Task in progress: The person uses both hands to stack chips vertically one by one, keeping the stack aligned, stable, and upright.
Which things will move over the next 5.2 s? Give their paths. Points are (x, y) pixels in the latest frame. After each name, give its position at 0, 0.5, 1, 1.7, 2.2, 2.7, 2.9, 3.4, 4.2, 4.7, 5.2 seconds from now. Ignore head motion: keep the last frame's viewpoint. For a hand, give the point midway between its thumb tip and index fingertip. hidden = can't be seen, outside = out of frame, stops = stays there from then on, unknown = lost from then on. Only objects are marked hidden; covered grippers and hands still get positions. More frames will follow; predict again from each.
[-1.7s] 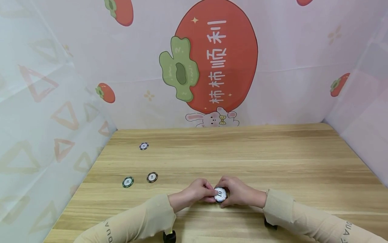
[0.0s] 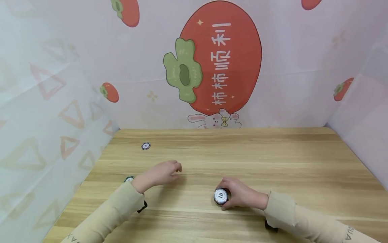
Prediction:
black poker chip marked 100: (154, 179) (154, 179) (154, 179) (154, 177) (155, 176) (155, 177) (156, 178) (164, 179) (180, 180) (188, 185) (196, 190)
left hand: (177, 176) (165, 172) (157, 174) (152, 177) (153, 177) (154, 176) (155, 176) (163, 178) (179, 181) (188, 186) (196, 191)

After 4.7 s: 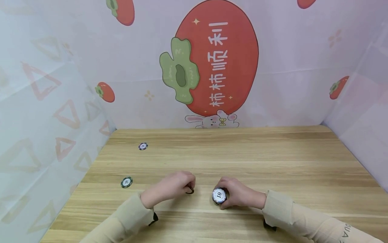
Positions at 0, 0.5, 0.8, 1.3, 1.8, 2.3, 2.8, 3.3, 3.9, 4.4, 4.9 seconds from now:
black poker chip marked 100: (189, 190) (197, 195) (201, 196) (207, 199) (212, 196) (214, 197) stops
left hand: (189, 191) (197, 195) (201, 195) (205, 197) (206, 195) (208, 197) (210, 197) (207, 196) (187, 180) (176, 163) (164, 156)

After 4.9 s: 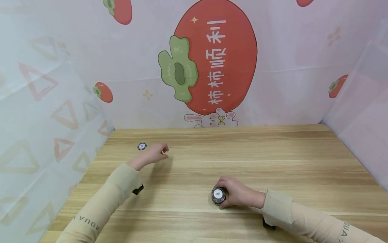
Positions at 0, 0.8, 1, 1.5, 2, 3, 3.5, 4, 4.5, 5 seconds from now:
blue poker chip marked 10: (142, 146) (143, 146) (143, 146) (144, 145) (145, 146) (148, 151) (156, 153) (168, 158) (177, 164) (187, 170)
left hand: (165, 154) (151, 143) (148, 143) (142, 145) (142, 147) (145, 149) (154, 153) (166, 157) (174, 163) (185, 171)

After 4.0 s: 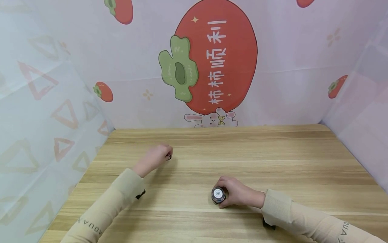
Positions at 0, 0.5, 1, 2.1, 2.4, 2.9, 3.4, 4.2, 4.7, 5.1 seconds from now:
blue poker chip marked 10: (169, 157) (178, 163) (187, 169) (201, 184) (206, 187) (211, 190) (214, 191) (218, 193) stops
left hand: (166, 157) (174, 162) (185, 170) (202, 183) (205, 185) (207, 186) (209, 189) (212, 191) (209, 191) (198, 192)

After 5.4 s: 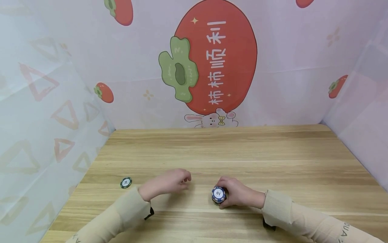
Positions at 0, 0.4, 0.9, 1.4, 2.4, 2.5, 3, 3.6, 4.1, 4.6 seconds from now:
green poker chip marked 25: (126, 183) (126, 183) (126, 183) (126, 183) (126, 182) (127, 182) (127, 181) (132, 181) (144, 180) (157, 181)
left hand: (186, 185) (169, 175) (149, 170) (132, 173) (123, 182) (123, 183) (124, 182) (129, 181) (140, 180) (154, 180)

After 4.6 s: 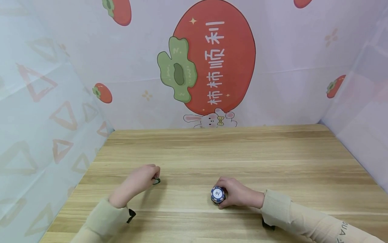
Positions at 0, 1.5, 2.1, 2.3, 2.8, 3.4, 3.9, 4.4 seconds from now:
green poker chip marked 25: (156, 181) (192, 191) (205, 194) (208, 194) (215, 191) (218, 193) stops
left hand: (153, 181) (190, 191) (202, 192) (204, 192) (209, 191) (212, 192) (214, 193) (217, 199)

